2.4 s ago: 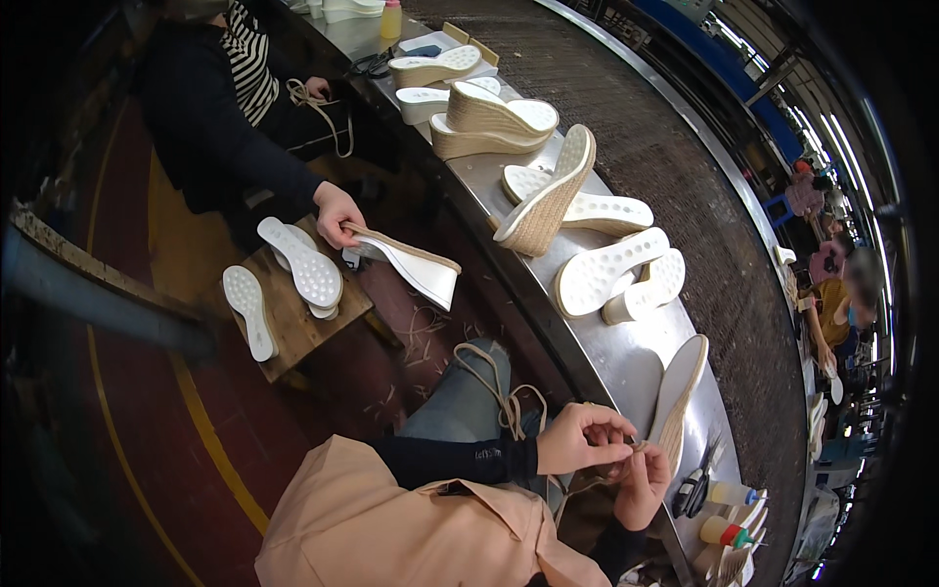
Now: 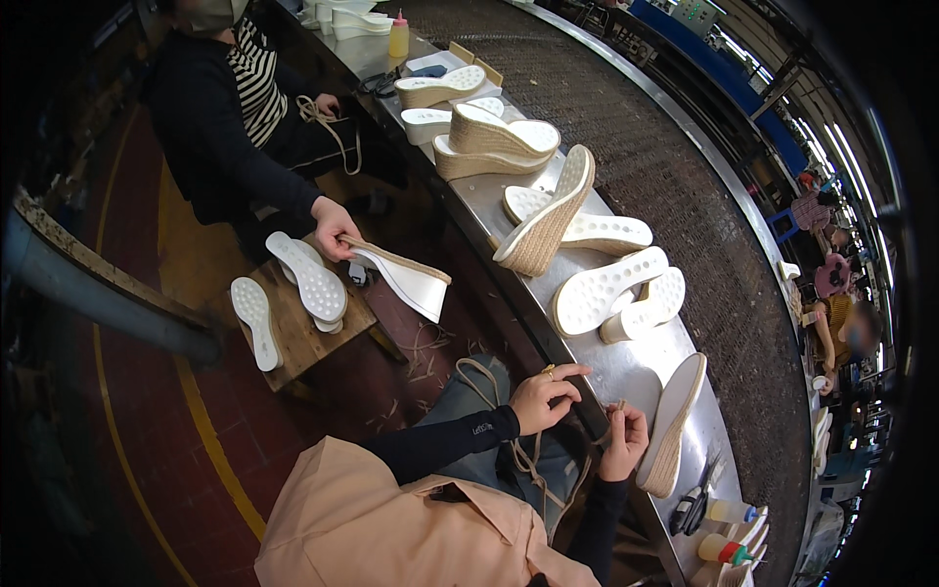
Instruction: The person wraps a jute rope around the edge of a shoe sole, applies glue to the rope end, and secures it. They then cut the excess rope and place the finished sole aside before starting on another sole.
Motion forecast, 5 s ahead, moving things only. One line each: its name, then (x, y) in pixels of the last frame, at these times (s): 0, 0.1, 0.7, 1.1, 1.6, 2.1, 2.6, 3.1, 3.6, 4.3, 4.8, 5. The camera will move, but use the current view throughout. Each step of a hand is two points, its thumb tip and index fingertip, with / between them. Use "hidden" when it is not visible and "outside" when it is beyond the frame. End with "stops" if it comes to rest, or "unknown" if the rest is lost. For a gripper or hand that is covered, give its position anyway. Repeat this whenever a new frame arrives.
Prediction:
jute rope: hidden (532, 469) (519, 450) (519, 451) (519, 452) (514, 451) (494, 450) (484, 436) stops
white wedge sole with jute trim: (406, 277) (406, 277) (406, 277) (406, 277) (393, 281) (344, 311) (328, 322) (339, 330) (352, 329) (366, 330) (376, 328) (375, 324)
left hand: (570, 399)/(574, 399) (570, 403)/(573, 402) (430, 340)/(430, 334) (376, 267)/(361, 265) (395, 270)/(373, 256) (369, 312)/(366, 276) (359, 321)/(359, 286) (364, 320)/(370, 298) (371, 323)/(372, 297) (386, 344)/(383, 300) (390, 345)/(388, 297) (386, 341)/(382, 291)

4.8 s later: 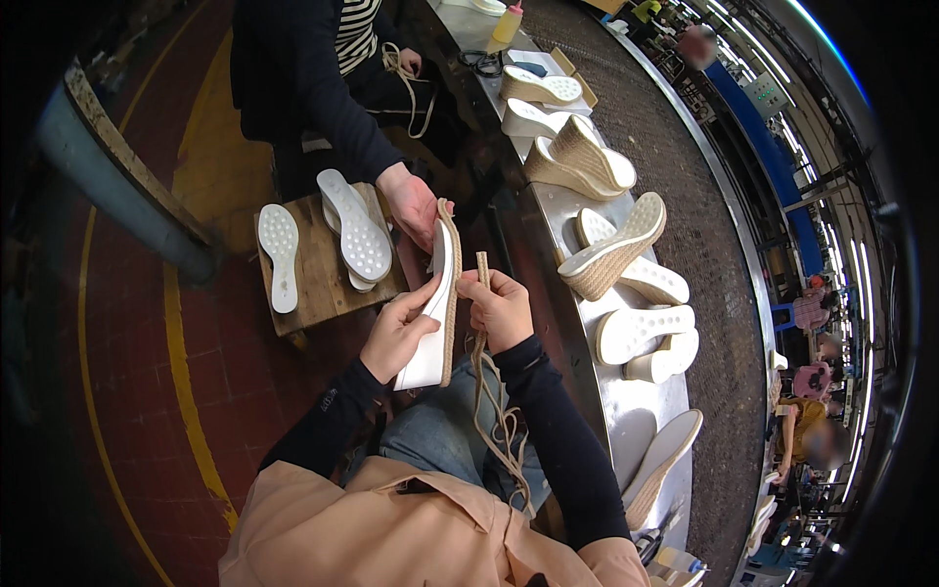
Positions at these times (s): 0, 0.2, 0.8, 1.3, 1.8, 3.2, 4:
jute rope: (503, 437) (502, 436) (521, 438) (567, 476) (580, 505) (597, 511) (591, 507)
white wedge sole with jute trim: (436, 305) (436, 301) (437, 216) (840, 284) (840, 284) hidden hidden
left hand: (432, 324)/(442, 275) (430, 319)/(439, 267) (434, 210)/(406, 175) unknown
right hand: (461, 283)/(463, 279) (460, 281)/(458, 278) (533, 331)/(525, 318) (662, 494)/(652, 473) (672, 565)/(675, 556) (663, 474)/(653, 475) (653, 471)/(647, 470)

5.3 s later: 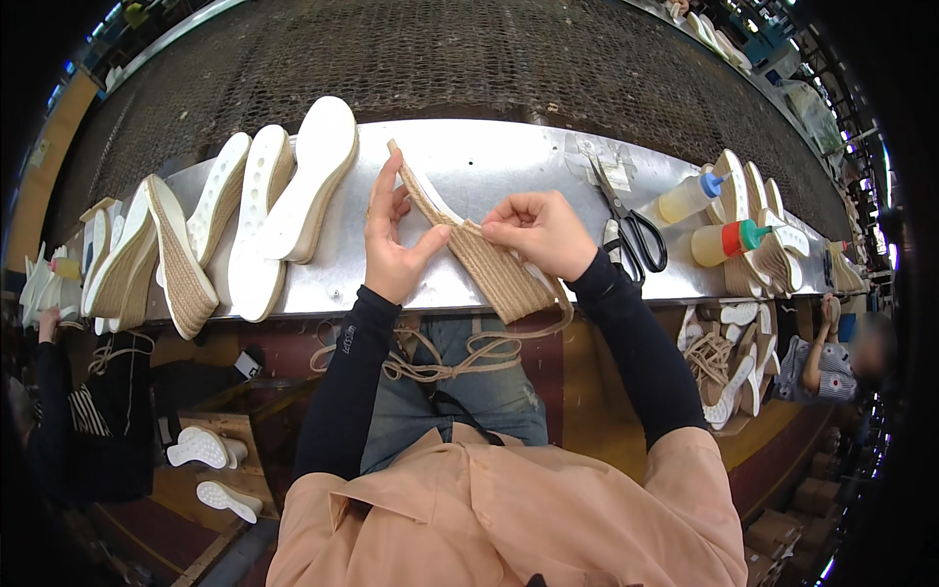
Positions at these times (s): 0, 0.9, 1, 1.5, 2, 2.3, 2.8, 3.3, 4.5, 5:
jute rope: (472, 360) (472, 360) (472, 361) (472, 359) (472, 359) (472, 358) (474, 358) (475, 359) (490, 358) (498, 355)
left hand: (444, 230)/(395, 151) (470, 229)/(396, 149) (469, 228)/(396, 150) (483, 234)/(397, 149) (485, 232)/(398, 148) (486, 233)/(399, 148) (487, 238)/(394, 148) (495, 255)/(391, 164) (494, 248)/(456, 193) (503, 248)/(498, 222)
right hand: (485, 233)/(490, 233) (493, 235)/(502, 236) (497, 236)/(503, 236) (498, 239)/(505, 243) (507, 245)/(516, 251) (506, 244)/(511, 244) (510, 233)/(518, 246) (504, 236)/(510, 245) (511, 248)/(520, 253) (521, 254)/(527, 260)

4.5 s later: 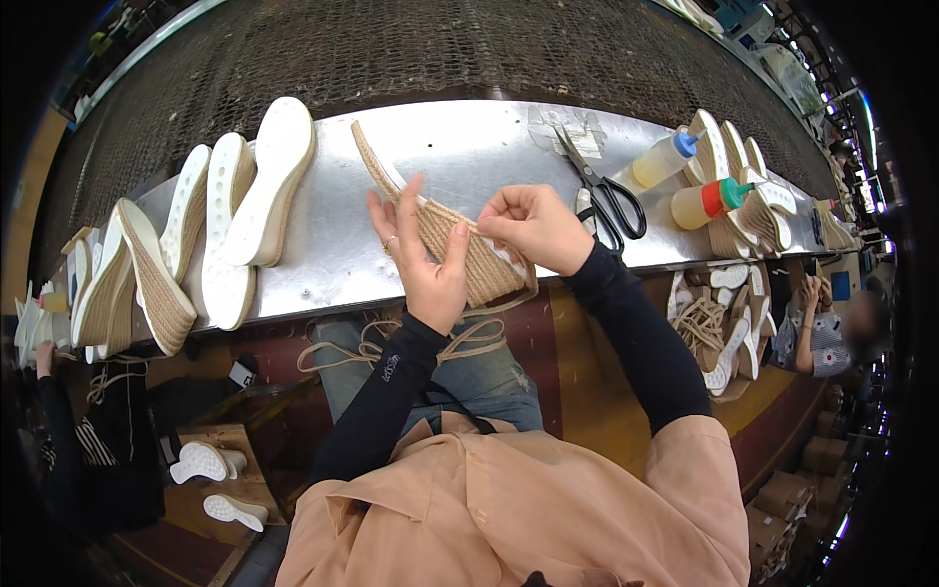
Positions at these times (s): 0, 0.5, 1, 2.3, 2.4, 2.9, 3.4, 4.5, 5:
jute-wrapped wedge sole: (445, 232) (448, 232) (451, 235) (393, 361) (392, 368) (403, 210) (415, 199) (424, 199) (422, 192)
left hand: (461, 229)/(414, 177) (470, 229)/(462, 202) (470, 230)/(458, 202) (479, 393)/(417, 298) (481, 387)/(425, 307) (461, 230)/(438, 211) (459, 210)/(446, 193) (475, 219)/(435, 193) (481, 222)/(431, 186)
right hand: (477, 227)/(488, 232) (489, 232)/(496, 238) (498, 244)/(503, 244) (490, 351)/(513, 333) (490, 352)/(513, 337) (497, 258)/(494, 262) (489, 242)/(489, 243) (490, 247)/(493, 248) (490, 238)/(494, 241)

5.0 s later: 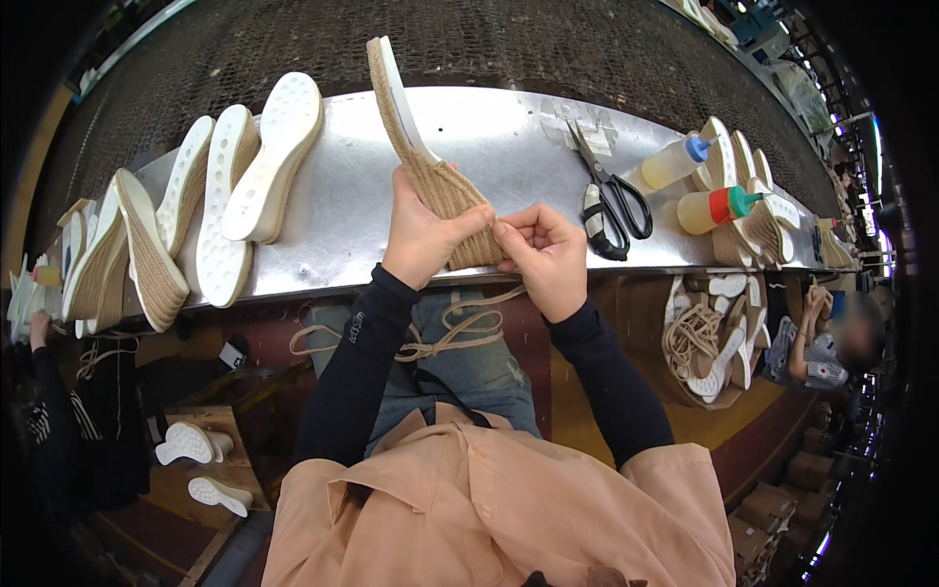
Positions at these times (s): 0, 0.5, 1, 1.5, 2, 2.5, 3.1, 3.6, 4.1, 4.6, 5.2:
jute rope: (455, 335) (457, 337) (462, 332) (461, 334) (462, 333) (449, 360) (447, 372) (445, 382) (447, 376) (465, 363) (471, 360)
jute-wrapped wedge sole: (430, 176) (432, 178) (429, 180) (431, 176) (433, 175) (328, 220) (290, 324) (384, 208) (419, 216) (393, 210) (398, 215)
left hand: (489, 211)/(440, 171) (483, 215)/(436, 173) (492, 227)/(435, 171) (489, 224)/(438, 170) (490, 223)/(438, 166) (491, 323)/(351, 141) (441, 443)/(337, 148) (435, 277)/(435, 231) (469, 258)/(446, 225) (468, 246)/(431, 216) (444, 217)/(442, 211)
right hand: (497, 227)/(500, 230) (514, 236)/(511, 232) (502, 231)/(501, 232) (517, 249)/(514, 247) (511, 248)/(513, 246) (498, 324)/(517, 313) (488, 397)/(516, 405) (474, 340)/(474, 275) (470, 338)/(493, 258) (500, 320)/(510, 262) (523, 295)/(518, 309)

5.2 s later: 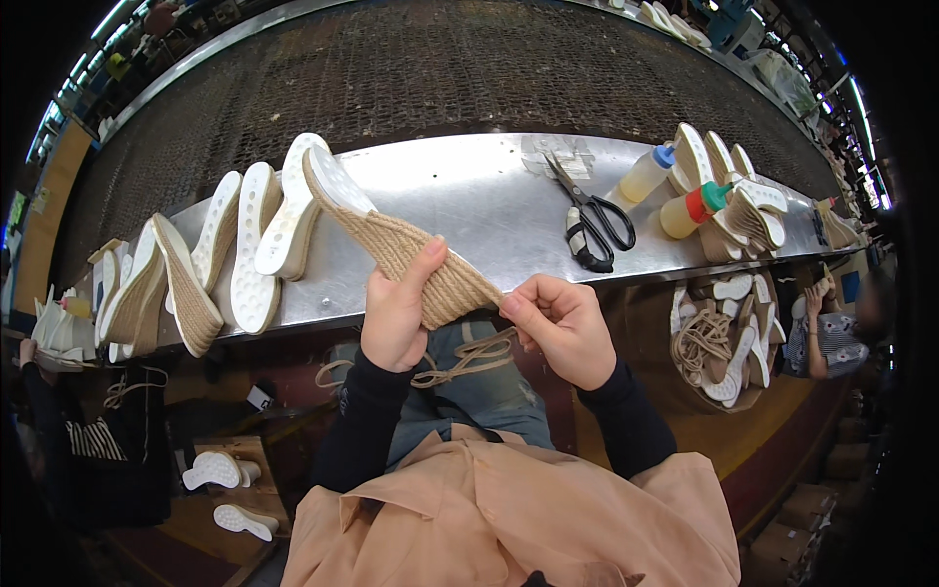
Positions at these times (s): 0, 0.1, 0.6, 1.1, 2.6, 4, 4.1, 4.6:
jute rope: (467, 362) (467, 363) (468, 366) (463, 365) (431, 362) (425, 360) stops
jute-wrapped wedge sole: (399, 247) (401, 247) (438, 254) (475, 234) (391, 197) (365, 207) stops
left hand: (435, 245)/(436, 242) (437, 244)/(441, 244) (437, 225)/(463, 234) (467, 314)/(431, 229) (413, 223)/(389, 122) (374, 151)/(340, 114) (379, 158)/(341, 115) (377, 162)/(332, 110)
right hand: (505, 301)/(505, 317) (505, 300)/(508, 316) (505, 279)/(520, 289) (521, 207)/(537, 223) (448, 183)/(441, 174) (398, 189)/(394, 188) (398, 188)/(394, 187) (404, 211)/(401, 204)

